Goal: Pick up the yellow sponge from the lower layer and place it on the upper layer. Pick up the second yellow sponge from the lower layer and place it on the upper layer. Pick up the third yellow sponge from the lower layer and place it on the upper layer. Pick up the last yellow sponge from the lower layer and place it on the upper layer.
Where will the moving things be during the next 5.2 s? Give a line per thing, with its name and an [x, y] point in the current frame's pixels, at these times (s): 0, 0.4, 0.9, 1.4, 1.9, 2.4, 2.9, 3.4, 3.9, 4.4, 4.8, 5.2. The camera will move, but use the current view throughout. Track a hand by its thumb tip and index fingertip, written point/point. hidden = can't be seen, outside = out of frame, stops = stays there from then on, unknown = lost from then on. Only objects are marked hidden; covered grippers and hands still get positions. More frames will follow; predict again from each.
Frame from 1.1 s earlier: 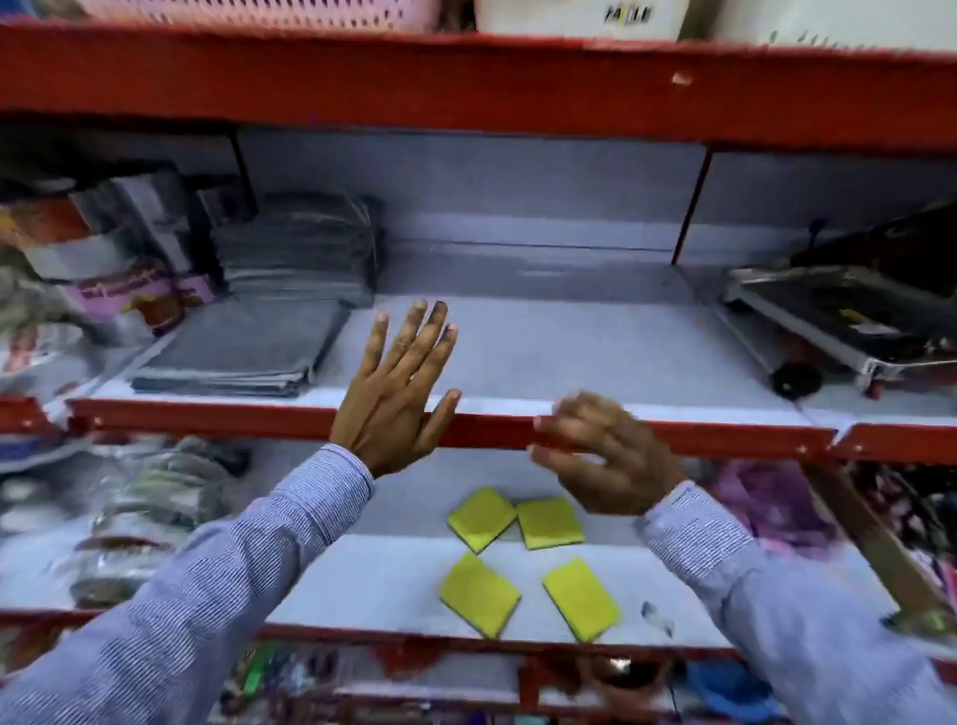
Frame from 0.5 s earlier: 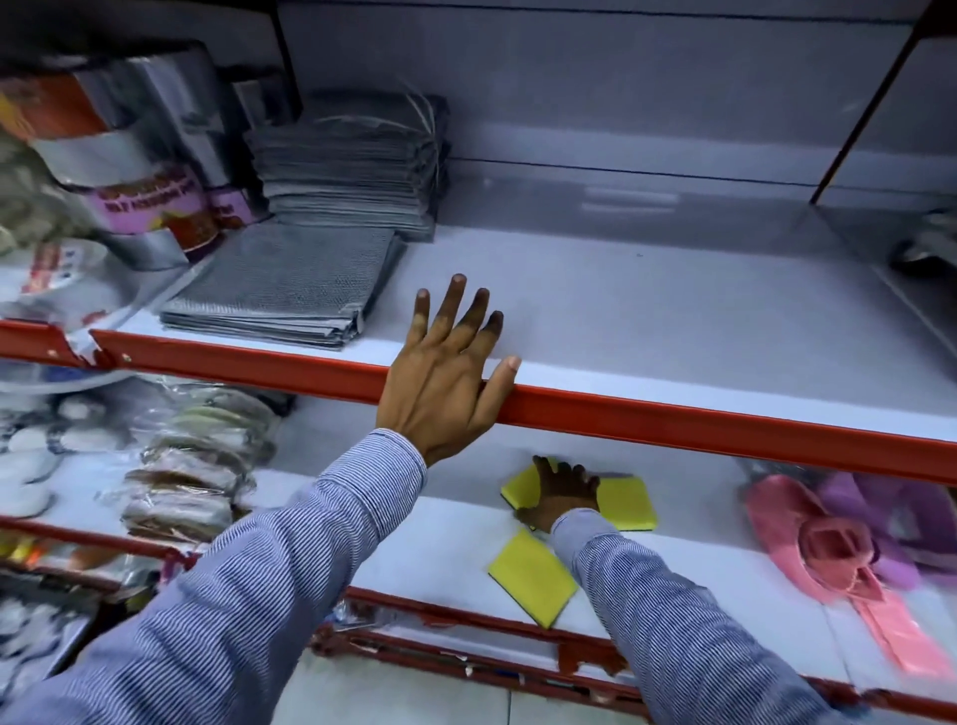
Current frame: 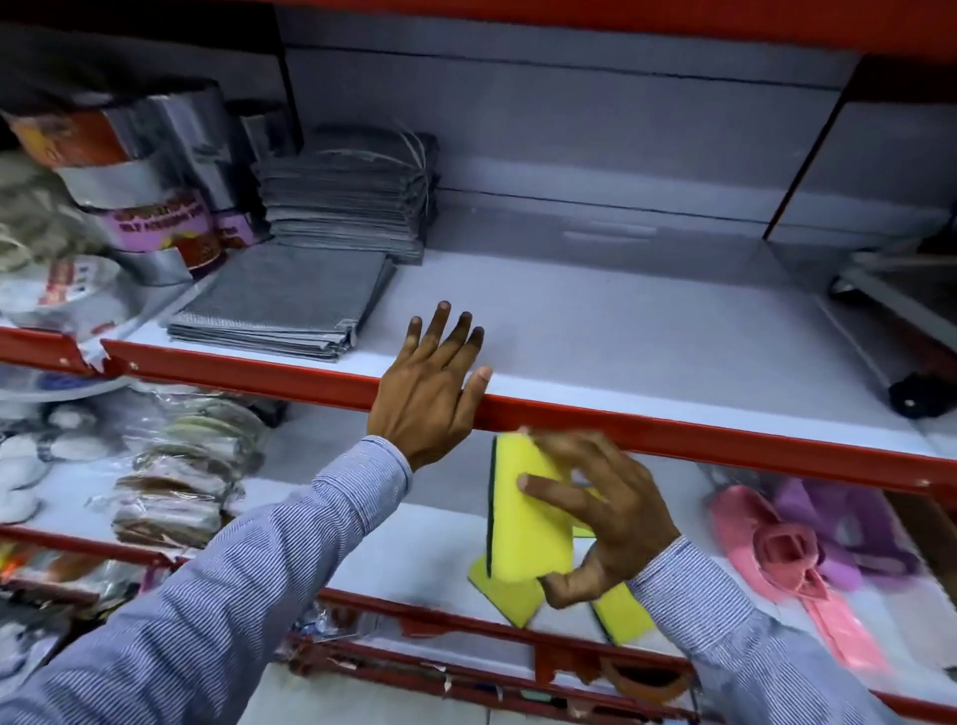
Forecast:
yellow sponge: [531, 508] [537, 347] [542, 356] stops
yellow sponge: [508, 595] [508, 595] [508, 595] [512, 536] [628, 355] [593, 361] stops
yellow sponge: [622, 611] [622, 611] [622, 611] [622, 611] [622, 611] [622, 611] [606, 563] [720, 339] [654, 379] stops
yellow sponge: [585, 523] [585, 523] [585, 523] [585, 523] [585, 523] [585, 523] [585, 523] [585, 523] [585, 523] [584, 509] [589, 508] [689, 405]
right hand: [523, 552]/[517, 456] [520, 377]/[535, 325] [509, 557]/[502, 524] [509, 564]/[498, 496] [604, 340]/[655, 332] [645, 449]/[635, 441] [595, 585]/[601, 529] [691, 330]/[741, 303] [688, 361]/[691, 333] [600, 538]/[576, 479] [592, 542]/[580, 471] [668, 450]/[705, 374]

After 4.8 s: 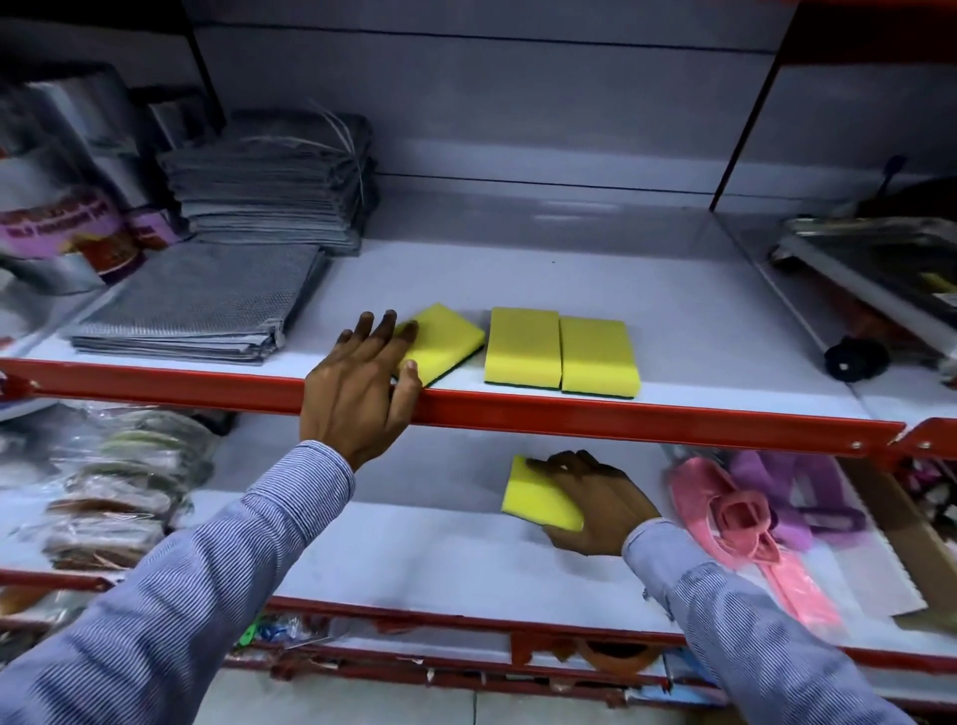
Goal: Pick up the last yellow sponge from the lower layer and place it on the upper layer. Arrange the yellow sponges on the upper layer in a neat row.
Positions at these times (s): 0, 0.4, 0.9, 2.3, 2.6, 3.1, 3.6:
yellow sponge: [523, 348] [523, 348] [523, 348] [528, 337] [522, 351] [544, 363] [538, 362]
yellow sponge: [543, 495] [612, 388] [675, 352] [694, 376] [690, 375] [683, 379] [668, 374]
left hand: [406, 364]/[407, 329] [409, 369]/[407, 338] [414, 367]/[411, 324] [616, 382]/[623, 346] [520, 342]/[547, 314] [541, 374]/[562, 340] [411, 339]/[458, 318]
right hand: [546, 529]/[533, 458] [596, 436]/[628, 354] [657, 339]/[697, 333] [682, 374]/[659, 347] [643, 377]/[637, 352] [637, 382]/[633, 354] [633, 383]/[629, 353]

